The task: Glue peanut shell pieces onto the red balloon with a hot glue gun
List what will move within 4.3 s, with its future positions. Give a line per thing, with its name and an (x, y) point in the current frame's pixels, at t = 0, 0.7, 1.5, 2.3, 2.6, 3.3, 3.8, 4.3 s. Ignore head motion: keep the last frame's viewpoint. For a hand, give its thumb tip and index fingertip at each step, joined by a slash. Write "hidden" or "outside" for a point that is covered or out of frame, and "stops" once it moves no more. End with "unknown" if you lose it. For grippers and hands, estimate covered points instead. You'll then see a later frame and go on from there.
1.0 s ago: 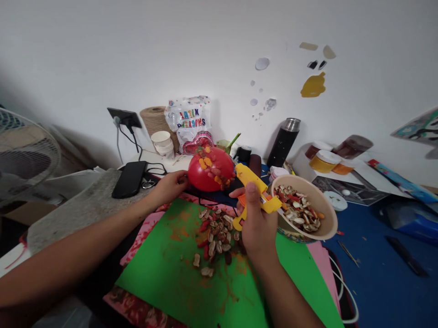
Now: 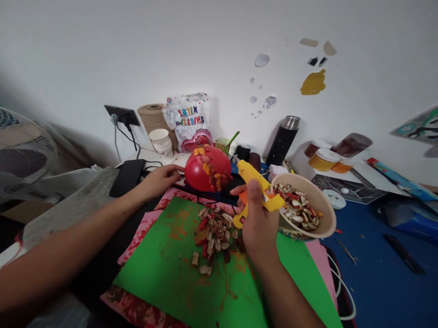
yellow hot glue gun: (257, 185) (253, 184) (252, 185) (251, 185) stops
peanut shell piece: hidden hidden hidden hidden hidden hidden (224, 221) (213, 188)
left hand: (183, 173)/(183, 172) (203, 228)/(199, 221) (203, 226)/(202, 223) (211, 231)/(212, 234) (224, 235)/(225, 238) (225, 232)/(227, 234) (222, 222)/(227, 224) (216, 188)/(218, 191)
right hand: (251, 175)/(234, 194) (247, 175)/(232, 196) (247, 175)/(230, 197) (242, 176)/(229, 195) (243, 176)/(230, 195) (242, 177)/(229, 197) (244, 177)/(230, 197) (237, 178)/(227, 197)

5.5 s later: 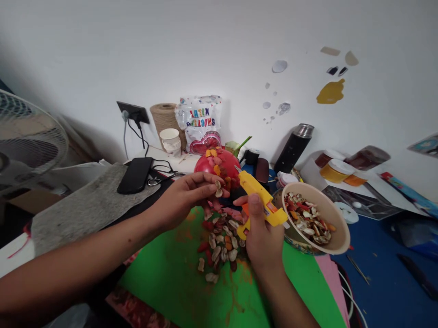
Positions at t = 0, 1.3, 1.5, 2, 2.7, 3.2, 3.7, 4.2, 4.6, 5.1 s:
yellow hot glue gun: (260, 197) (245, 203) (244, 203) (245, 202) (244, 203) (244, 202) stops
peanut shell piece: (219, 189) (216, 181) (216, 181) (216, 181) (215, 179) (214, 179) (212, 173) stops
left hand: (223, 186)/(221, 186) (218, 180)/(214, 177) (218, 181)/(215, 177) (219, 179)/(215, 176) (218, 178)/(214, 176) (217, 178)/(212, 174) (213, 174)/(209, 169) stops
right hand: (250, 191)/(234, 203) (236, 199)/(231, 226) (236, 199)/(232, 227) (235, 197)/(233, 227) (235, 197)/(234, 227) (234, 197)/(232, 227) (231, 198)/(230, 226) (230, 200)/(228, 228) stops

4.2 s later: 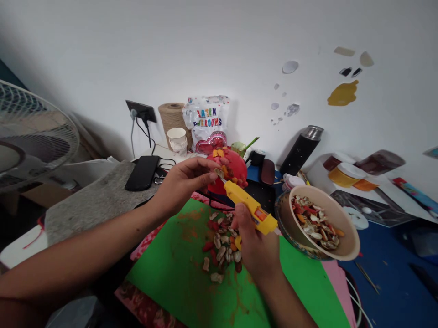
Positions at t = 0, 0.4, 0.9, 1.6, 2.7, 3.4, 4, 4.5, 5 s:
left hand: (222, 176)/(217, 169) (221, 174)/(216, 168) (222, 177)/(217, 170) (220, 176)/(216, 169) (218, 173)/(215, 167) (218, 173)/(216, 167) (220, 174)/(218, 168) (220, 174)/(217, 169) (215, 166)/(212, 161)
right hand: (238, 201)/(235, 229) (236, 199)/(237, 230) (237, 200)/(236, 231) (236, 199)/(233, 228) (237, 199)/(237, 229) (238, 198)/(238, 227) (239, 197)/(237, 226) (239, 197)/(236, 225) (247, 194)/(242, 225)

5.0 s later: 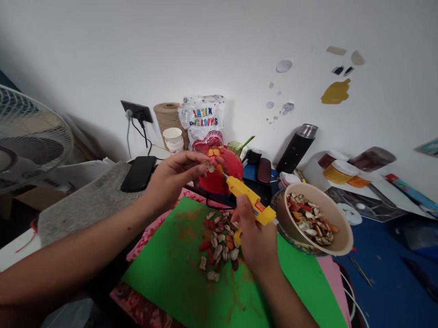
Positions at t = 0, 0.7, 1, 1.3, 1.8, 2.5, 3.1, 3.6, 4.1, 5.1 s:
yellow hot glue gun: (249, 198) (284, 193) (286, 192) (281, 192) (276, 193) (274, 193) (273, 193) (279, 191) (285, 192) (273, 193)
left hand: (210, 165)/(207, 160) (235, 162)/(240, 162) (237, 163)/(238, 165) (234, 166)/(233, 171) (233, 166)/(230, 169) (229, 164)/(224, 167) (231, 163)/(229, 167) (231, 150)/(226, 149) (203, 166)/(186, 173) (216, 227)/(219, 231)
right hand: (241, 192)/(237, 223) (288, 182)/(256, 210) (293, 182)/(257, 209) (288, 182)/(253, 207) (276, 181)/(250, 206) (270, 182)/(246, 203) (268, 181)/(246, 204) (277, 182)/(251, 202) (289, 182)/(254, 200) (265, 184)/(247, 203)

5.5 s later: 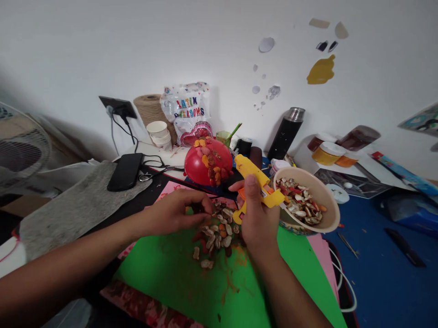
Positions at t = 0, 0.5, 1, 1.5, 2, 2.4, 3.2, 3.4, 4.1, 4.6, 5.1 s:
yellow hot glue gun: (257, 179) (254, 179) (249, 180) (249, 180) (247, 179) (250, 179) (260, 177) (262, 177) (264, 177) (250, 180) (245, 181)
peanut shell piece: hidden (213, 204) (215, 201) (227, 190) (225, 192) hidden hidden hidden hidden hidden hidden
peanut shell piece: hidden hidden hidden hidden hidden hidden hidden hidden (236, 215) (227, 186) (224, 184)
left hand: (212, 218)/(208, 219) (214, 209)/(208, 198) (220, 204)/(210, 197) (234, 196)/(220, 190) (229, 194)/(220, 190) (215, 223)/(219, 228) (226, 223)/(234, 230) (234, 225)/(239, 233) (235, 214)/(232, 213) (234, 188)/(221, 185) (232, 184)/(222, 186)
right hand: (247, 170)/(233, 192) (243, 170)/(231, 192) (237, 172)/(229, 194) (229, 175)/(228, 188) (225, 179)/(228, 187) (229, 178)/(230, 188) (239, 172)/(240, 187) (238, 172)/(239, 186) (242, 171)/(242, 186) (230, 177)/(229, 184) (226, 180)/(226, 183)

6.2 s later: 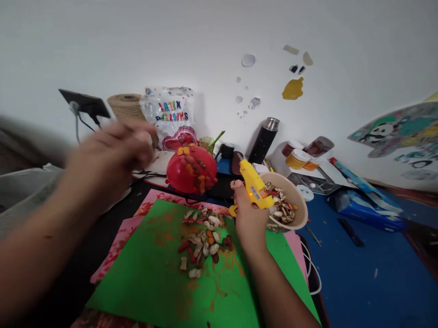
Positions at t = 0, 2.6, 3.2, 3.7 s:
yellow hot glue gun: (254, 183) (227, 189) (221, 184) (242, 180)
right hand: (236, 180)/(235, 187) (206, 189)/(216, 206) (199, 183)/(206, 199) (220, 177)/(223, 185)

